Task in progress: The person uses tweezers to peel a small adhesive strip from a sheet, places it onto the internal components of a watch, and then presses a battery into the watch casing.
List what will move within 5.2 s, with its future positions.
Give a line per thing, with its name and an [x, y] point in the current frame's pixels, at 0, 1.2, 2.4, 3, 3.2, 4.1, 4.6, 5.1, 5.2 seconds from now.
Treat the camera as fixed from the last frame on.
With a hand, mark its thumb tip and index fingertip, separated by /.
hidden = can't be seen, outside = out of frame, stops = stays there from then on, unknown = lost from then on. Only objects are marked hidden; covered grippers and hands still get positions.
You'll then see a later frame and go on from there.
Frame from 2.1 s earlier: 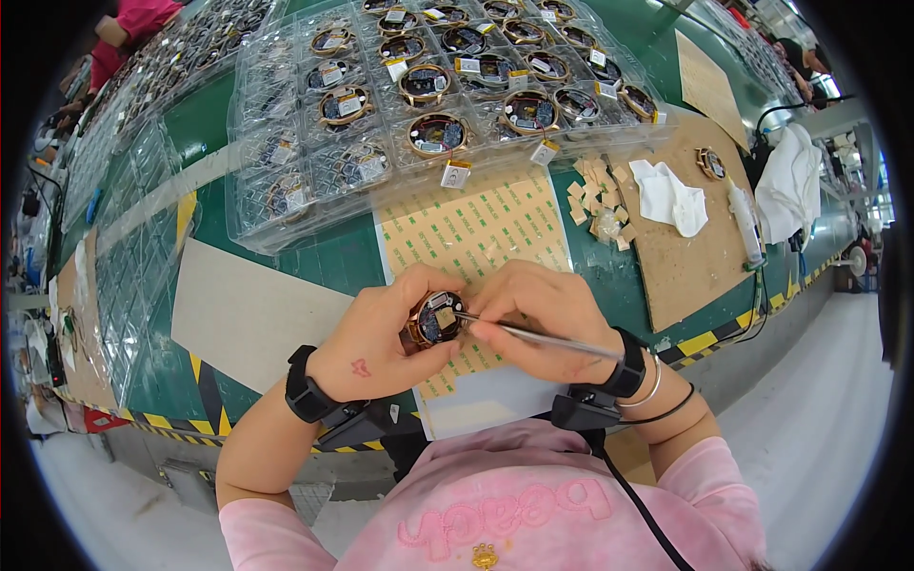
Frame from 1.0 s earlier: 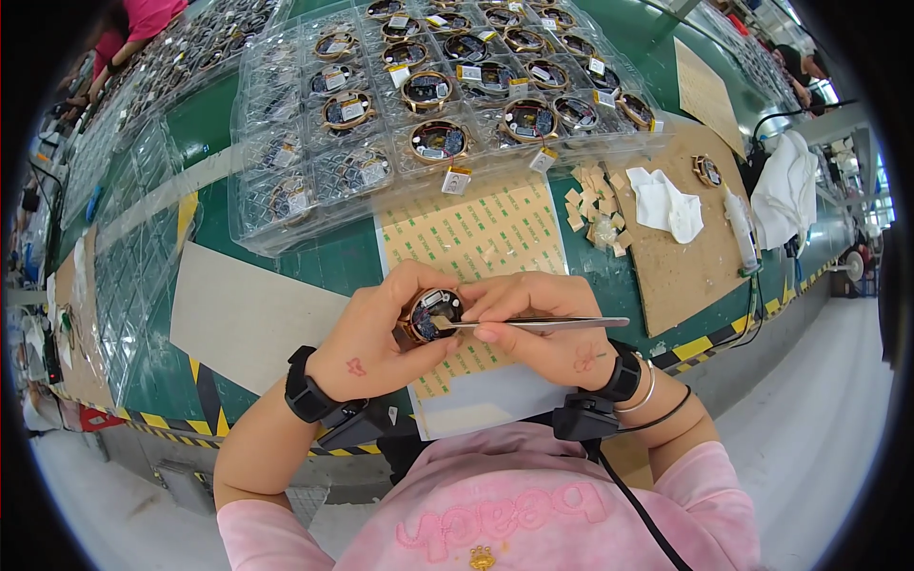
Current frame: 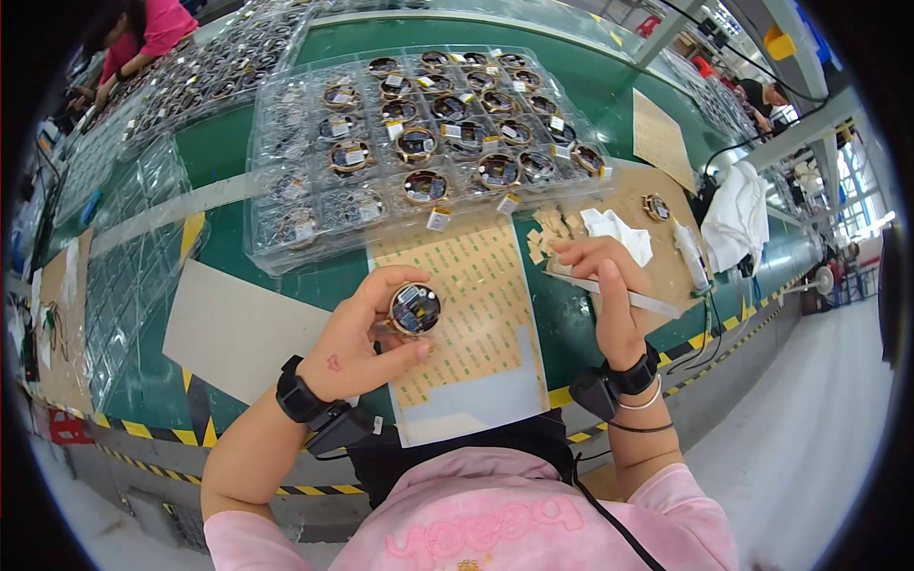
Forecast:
rose-gold watch casing: [414, 308] [410, 280] [415, 306] [418, 317] stops
metal tweezers: [614, 293] [457, 352] [490, 329] [493, 329] [487, 332] stops
left hand: [423, 351]/[421, 279] [406, 320]/[403, 239] [402, 321]/[418, 274] [408, 320]/[422, 288] [408, 321]/[418, 290] [408, 316]/[416, 284] stops
right hand: [590, 263]/[577, 266] [427, 315]/[415, 298] [448, 311]/[439, 294] [446, 315]/[447, 303] [444, 316]/[445, 304] [441, 317]/[435, 293] [438, 315]/[430, 296] [447, 314]/[441, 297] [446, 315]/[440, 299]

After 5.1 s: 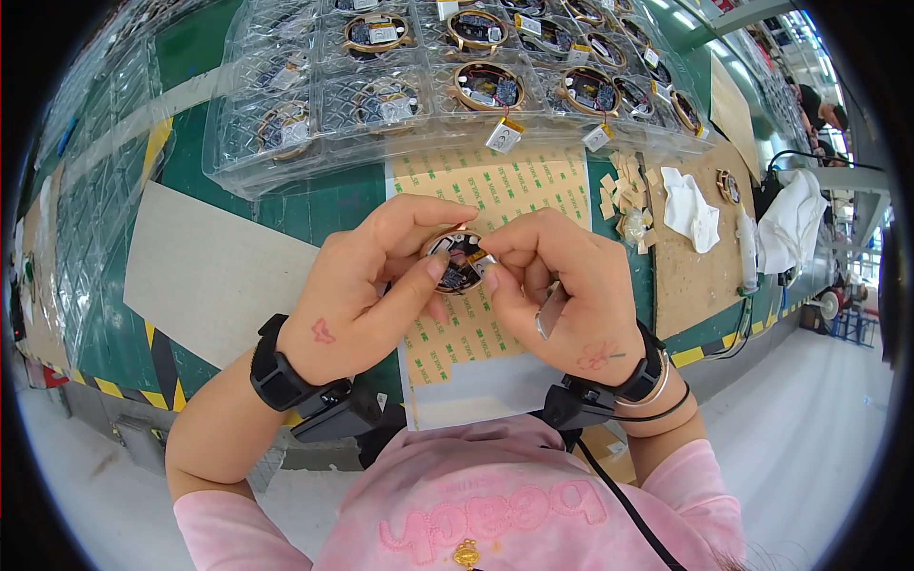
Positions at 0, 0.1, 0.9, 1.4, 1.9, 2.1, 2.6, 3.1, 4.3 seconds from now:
metal tweezers: [551, 308] [545, 311] [540, 304] [531, 286] [512, 313] [493, 321] [544, 234] [549, 226] [567, 240]
small silver battery: [483, 263] [480, 265] [463, 257] [453, 249] [454, 244] [452, 244] [463, 247] [467, 251] [458, 269]
left hand: [433, 267]/[464, 215] [435, 268]/[463, 219] [426, 269]/[461, 212] [425, 266]/[455, 196] [427, 262]/[449, 189] [422, 264]/[450, 195] [426, 262]/[466, 197] [450, 291]/[472, 193] [445, 277]/[459, 228]
right hand: [495, 270]/[493, 247] [494, 272]/[492, 250] [482, 266]/[482, 243] [478, 258]/[474, 242] [489, 257]/[473, 237] [492, 259]/[471, 239] [483, 252]/[499, 247] [482, 255]/[491, 252] [491, 273]/[474, 259]

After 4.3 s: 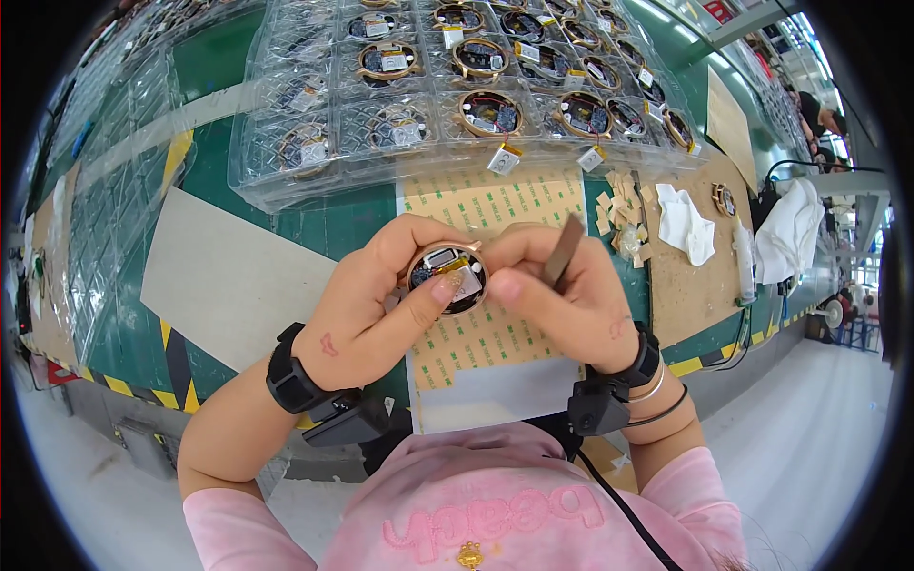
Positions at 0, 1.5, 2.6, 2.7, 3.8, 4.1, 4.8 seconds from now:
rose-gold watch casing: [447, 278] [260, 325] [285, 324] [290, 322] [445, 274] stops
metal tweezers: [561, 253] [408, 287] [463, 268] [472, 265] [537, 263] [537, 270] [538, 277]
small silver battery: [461, 280] hidden [298, 327] [304, 325] [454, 278] stops
small gray adhesive strip: hidden hidden [358, 307] [360, 303] [442, 250] [439, 254] [439, 259]
left hand: [449, 287]/[462, 243] [255, 311]/[273, 303] [299, 320]/[301, 290] [307, 317]/[308, 284] [433, 268]/[461, 240] [429, 271]/[461, 241] [424, 270]/[460, 243]
right hand: [491, 283]/[476, 272] [376, 317]/[374, 304] [423, 283]/[423, 285] [442, 273]/[440, 275] [529, 272]/[530, 255] [527, 284]/[530, 264] [512, 297]/[521, 268]

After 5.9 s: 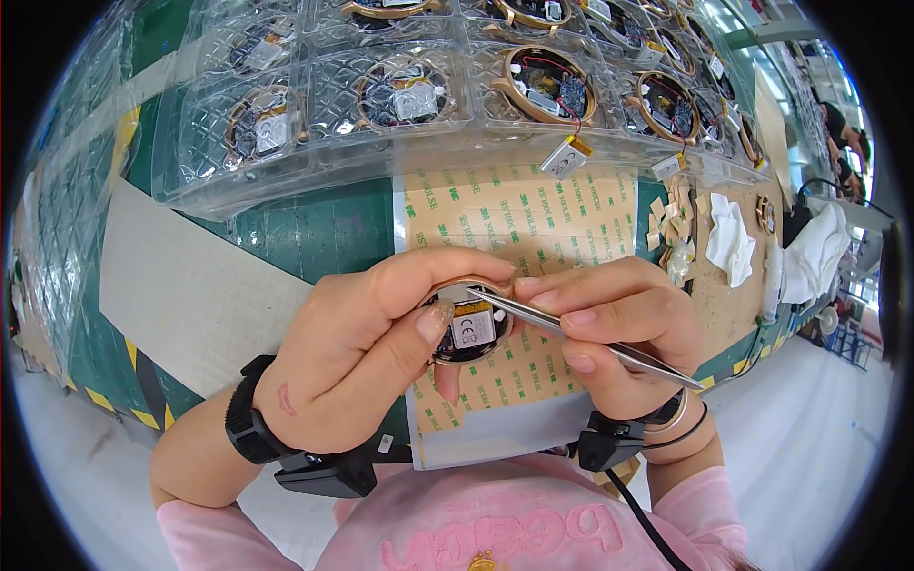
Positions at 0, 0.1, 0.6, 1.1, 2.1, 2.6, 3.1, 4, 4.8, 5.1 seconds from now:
rose-gold watch casing: [467, 320] [466, 320] [463, 321] [460, 319] [468, 312] [467, 316] [470, 314] [468, 327] [474, 313] [448, 314]
metal tweezers: [586, 338] [585, 338] [566, 365] [565, 360] [577, 359] [576, 356] [572, 360] [571, 352] [636, 331] [647, 307]
right hand: [558, 357]/[570, 324] [557, 358]/[568, 326] [537, 367]/[560, 354] [534, 364]/[552, 352] [539, 361]/[561, 339] [539, 362]/[555, 338] [532, 363]/[550, 349] [532, 353]/[546, 334] [605, 348]/[615, 305] [613, 303]/[620, 275]

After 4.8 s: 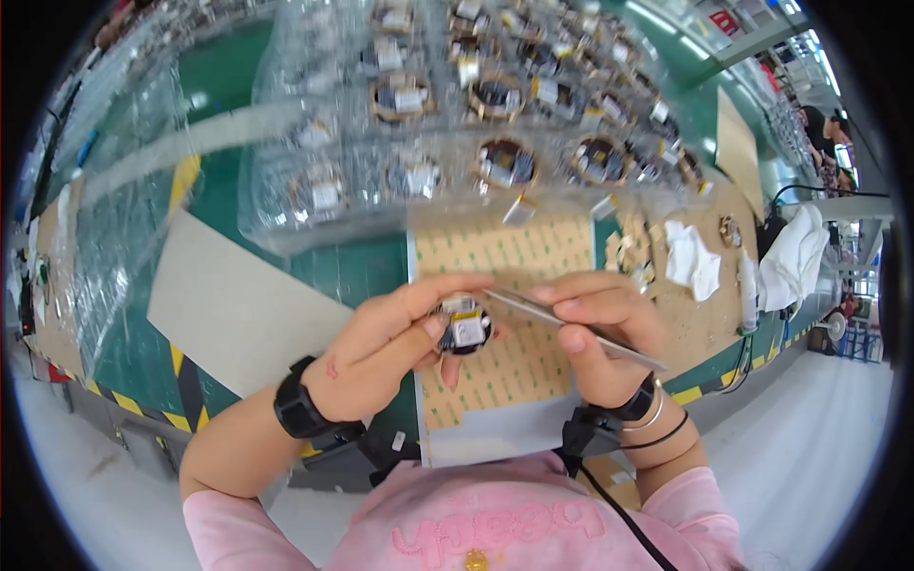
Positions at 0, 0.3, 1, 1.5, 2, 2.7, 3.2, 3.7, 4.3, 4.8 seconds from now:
rose-gold watch casing: [463, 325] [444, 324] [380, 3] [392, 0] [392, 0] [392, 0] [392, 0] [392, 0] [392, 0] hidden
rose-gold watch casing: [506, 163] [506, 163] [506, 163] [506, 163] [489, 165] [450, 294] [450, 306] [448, 311] stops
metal tweezers: [574, 328] [588, 314] [563, 320] [588, 308] [602, 269] [612, 275] [550, 318] [544, 338] [551, 336] [546, 342]
small silver battery: [467, 330] [455, 330] [390, 5] outside outside outside outside outside outside hidden
left hand: [440, 318]/[480, 287] [439, 329]/[469, 287] [399, 21]/outside [409, 80]/[398, 73] [475, 165]/[446, 150] [467, 313]/[461, 266] [462, 338]/[471, 266] [464, 355]/[469, 275] [463, 345]/[473, 280] [460, 348]/[473, 281]
right hand: [552, 341]/[557, 313] [560, 313]/[564, 293] [528, 302]/[533, 285] [552, 290]/[559, 275] [595, 263]/[582, 237] [577, 267]/[563, 249] [495, 324]/[508, 304] [489, 335]/[500, 319] [491, 329]/[503, 313] [492, 332]/[507, 321]

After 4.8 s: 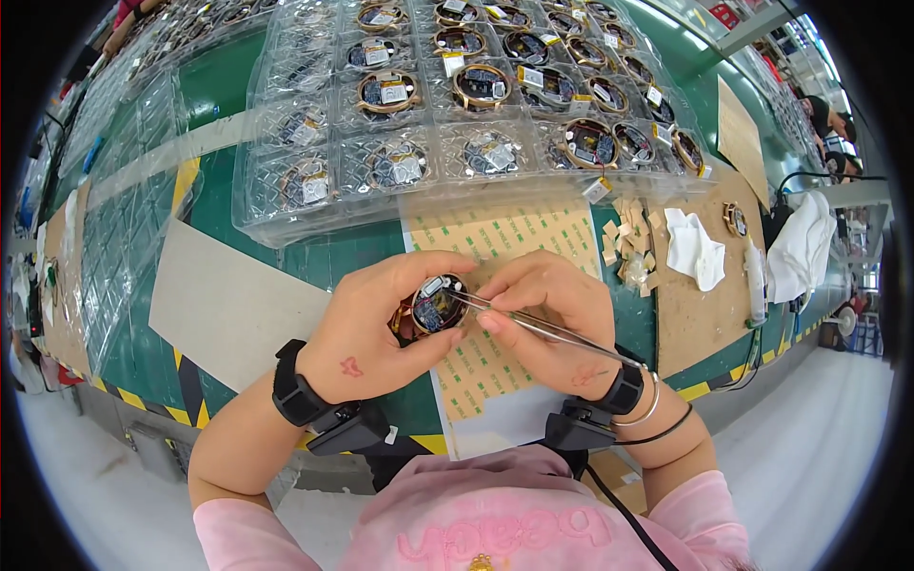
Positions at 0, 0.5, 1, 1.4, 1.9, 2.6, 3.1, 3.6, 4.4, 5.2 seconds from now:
rose-gold watch casing: [438, 303] [438, 304] [437, 309] [438, 306] [436, 308] [437, 310] [440, 321] [436, 314] [444, 327] [434, 318]
metal tweezers: [543, 328] [545, 317] [547, 308] [552, 309] [547, 315] [550, 315] [553, 295] [553, 328] [556, 301] [538, 365]
left hand: [452, 336]/[464, 265] [452, 339]/[465, 271] [452, 339]/[463, 275] [453, 341]/[467, 274] [453, 341]/[463, 275] [456, 344]/[466, 277] [455, 352]/[472, 286] [453, 347]/[468, 280] [455, 361]/[475, 296] [456, 355]/[460, 285]
right hand: [485, 319]/[500, 306] [491, 317]/[502, 301] [488, 313]/[496, 300] [489, 318]/[499, 302] [487, 318]/[494, 302] [491, 315]/[498, 303] [498, 313]/[504, 306] [491, 326]/[503, 309] [498, 322]/[509, 317] [479, 356]/[494, 341]

